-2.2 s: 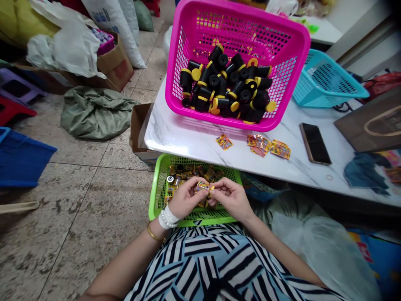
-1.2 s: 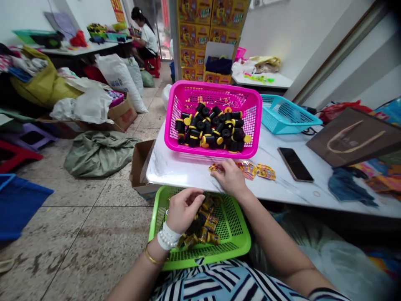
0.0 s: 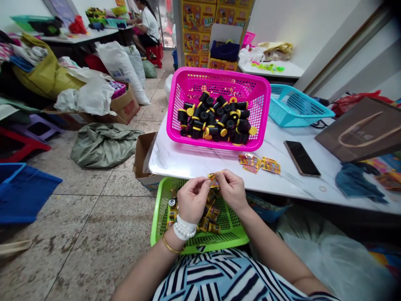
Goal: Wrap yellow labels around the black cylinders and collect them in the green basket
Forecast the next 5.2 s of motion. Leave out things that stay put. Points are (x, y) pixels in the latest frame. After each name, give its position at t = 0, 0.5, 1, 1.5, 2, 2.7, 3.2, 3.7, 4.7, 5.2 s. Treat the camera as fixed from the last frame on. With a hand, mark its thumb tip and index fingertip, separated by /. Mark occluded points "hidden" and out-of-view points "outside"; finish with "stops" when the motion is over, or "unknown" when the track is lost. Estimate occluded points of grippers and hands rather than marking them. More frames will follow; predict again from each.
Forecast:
yellow label sleeve: (212, 180) (204, 181) (190, 168) (196, 162) (199, 164) (196, 181) (203, 186) (206, 191) (209, 208) (207, 202)
black cylinder with yellow cap: hidden hidden hidden (213, 153) (209, 163) (203, 183) (207, 187) (208, 192) (210, 209) (210, 203)
left hand: (209, 183)/(210, 183) (206, 182)/(205, 185) (191, 170)/(190, 174) (193, 165)/(193, 164) (199, 161)/(199, 165) (207, 184)/(205, 177) (211, 188)/(212, 183) (205, 187)/(208, 189) (211, 194)/(212, 205) (211, 199)/(208, 201)
right hand: (216, 174)/(219, 184) (209, 180)/(207, 181) (212, 133)/(206, 129) (215, 157)/(215, 148) (210, 169)/(210, 158) (208, 188)/(204, 175) (214, 193)/(213, 184) (213, 199)/(210, 182) (215, 211)/(214, 209) (215, 211)/(216, 200)

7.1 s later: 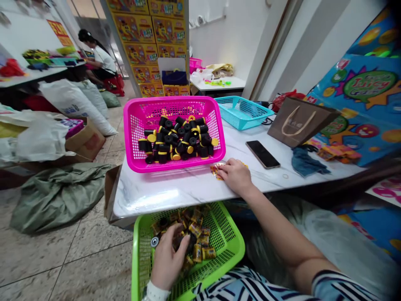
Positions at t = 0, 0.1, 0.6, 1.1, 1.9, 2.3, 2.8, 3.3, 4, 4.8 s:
yellow label sleeve: (217, 171) (216, 170) (188, 178) (182, 182) (182, 193) (176, 211) (165, 212) (166, 215) (173, 218) (164, 218)
black cylinder with yellow cap: hidden hidden hidden hidden hidden hidden hidden hidden (183, 198) (177, 214)
left hand: (189, 236)/(184, 227) (190, 233)/(187, 228) (187, 181)/(187, 185) (183, 188)/(188, 189) (167, 200)/(169, 207) (170, 221)/(174, 215) (165, 219)/(165, 218) (161, 221)/(165, 221) (170, 217)/(173, 219) (168, 216)/(165, 221)
right hand: (219, 169)/(219, 169) (217, 169)/(219, 173) (193, 184)/(190, 180) (184, 183)/(180, 178) (183, 188)/(187, 199) (179, 206)/(190, 218) (174, 212)/(175, 218) (175, 155)/(176, 158) (184, 204)/(181, 194) (178, 219)/(182, 207)

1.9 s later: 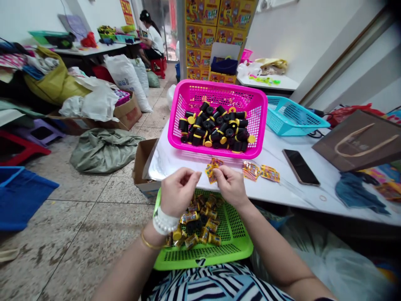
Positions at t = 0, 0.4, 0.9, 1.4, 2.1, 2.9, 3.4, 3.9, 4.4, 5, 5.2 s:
yellow label sleeve: (212, 174) (204, 186) (193, 185) (194, 187) (197, 193) (191, 190) (197, 189) (198, 191) (196, 195) (202, 202) (205, 206)
black cylinder with yellow cap: hidden hidden hidden hidden (209, 179) (204, 190) (210, 187) (208, 190) (202, 196) (205, 202) (207, 205)
left hand: (201, 174)/(199, 181) (198, 193)/(201, 189) (192, 190)/(192, 189) (189, 190)/(192, 192) (196, 191)/(196, 194) (195, 189)/(190, 192) (195, 189)/(195, 190) (195, 188)/(196, 191) (200, 199)/(200, 193) (206, 202)/(207, 199) (210, 210)/(212, 198)
right hand: (214, 170)/(215, 180) (207, 183)/(213, 198) (200, 187)/(200, 193) (211, 138)/(211, 142) (210, 185)/(209, 175) (205, 194)/(209, 186) (212, 190)/(212, 181) (205, 195)/(209, 185) (206, 206)/(204, 189) (212, 209)/(209, 199) (212, 210)/(211, 200)

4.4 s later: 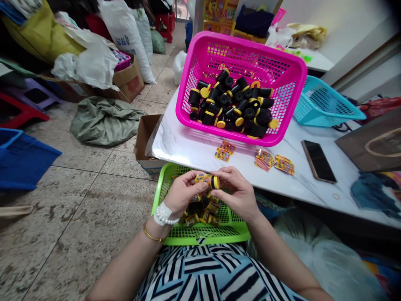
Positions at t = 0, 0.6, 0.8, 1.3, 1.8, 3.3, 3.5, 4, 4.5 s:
yellow label sleeve: (204, 181) (209, 188) (212, 192) (205, 197) (206, 212) hidden hidden hidden hidden
black cylinder with yellow cap: (211, 181) (213, 188) (214, 191) (207, 198) (209, 214) hidden hidden hidden hidden
yellow label sleeve: (222, 155) (222, 155) (222, 155) (222, 155) (222, 155) (228, 175) (223, 175) (215, 176) (208, 170)
left hand: (209, 185)/(207, 178) (214, 188)/(214, 185) (217, 197)/(221, 185) (209, 200)/(209, 195) (204, 201)/(209, 208) (212, 166)/(210, 174) (216, 183)/(216, 183) (209, 179)/(209, 179) (203, 175)/(202, 178)
right hand: (214, 193)/(213, 175) (219, 196)/(218, 185) (220, 197)/(220, 186) (213, 206)/(211, 193) (214, 213)/(211, 209) (229, 169)/(228, 184) (225, 172)/(222, 187) (217, 178)/(217, 184) (212, 173)/(211, 179)

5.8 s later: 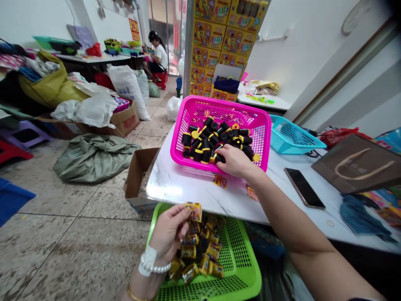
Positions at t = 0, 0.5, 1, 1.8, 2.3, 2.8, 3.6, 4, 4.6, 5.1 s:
yellow label sleeve: (194, 212) (201, 203) (202, 204) (204, 212) (208, 219) (212, 226) (211, 233) (211, 254) (209, 249) (213, 251)
black cylinder with yellow cap: (219, 157) (216, 203) (214, 203) (216, 213) (211, 220) (215, 226) (213, 233) (213, 257) (211, 249) (216, 251)
left hand: (193, 209)/(192, 209) (200, 202)/(198, 203) (202, 203)/(202, 204) (198, 207)/(196, 209) (220, 227)/(218, 217) (219, 231)/(219, 219) (215, 241)/(213, 227) (212, 259)/(214, 250) (209, 245)/(208, 241) (217, 262)/(222, 249)
right hand: (220, 161)/(216, 154) (218, 210)/(217, 197) (214, 207)/(222, 200) (214, 221)/(219, 209) (220, 229)/(215, 214) (220, 236)/(220, 223) (218, 243)/(219, 231) (222, 268)/(216, 248) (218, 261)/(213, 242) (221, 259)/(219, 247)

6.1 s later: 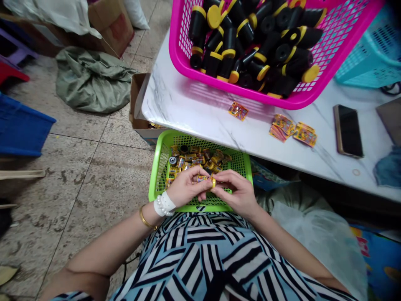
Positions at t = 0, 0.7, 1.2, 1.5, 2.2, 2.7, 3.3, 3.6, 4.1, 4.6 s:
yellow label sleeve: (202, 181) (210, 187) (206, 185) (202, 169) hidden hidden hidden hidden hidden hidden
black cylinder with yellow cap: (206, 181) (211, 188) (207, 187) (202, 169) hidden hidden hidden hidden hidden hidden
yellow label sleeve: (238, 110) (238, 110) (238, 110) (237, 107) (232, 106) (235, 106) (250, 50) (253, 50) (252, 39) (240, 39)
left hand: (215, 182)/(211, 180) (212, 176)/(209, 185) (209, 171)/(209, 182) (213, 170)/(205, 163) (227, 108)/(219, 107) (238, 105)/(233, 112) (252, 17)/(250, 32) (248, 37)/(243, 46) (254, 38)/(249, 38) (247, 29)/(242, 37)
right hand: (214, 191)/(214, 183) (217, 189)/(216, 185) (219, 186)/(214, 186) (243, 114)/(245, 104) (236, 110)/(237, 110) (238, 109)/(239, 105) (270, 19)/(259, 47) (278, 26)/(259, 51) (265, 33)/(256, 40) (289, 33)/(296, 27)

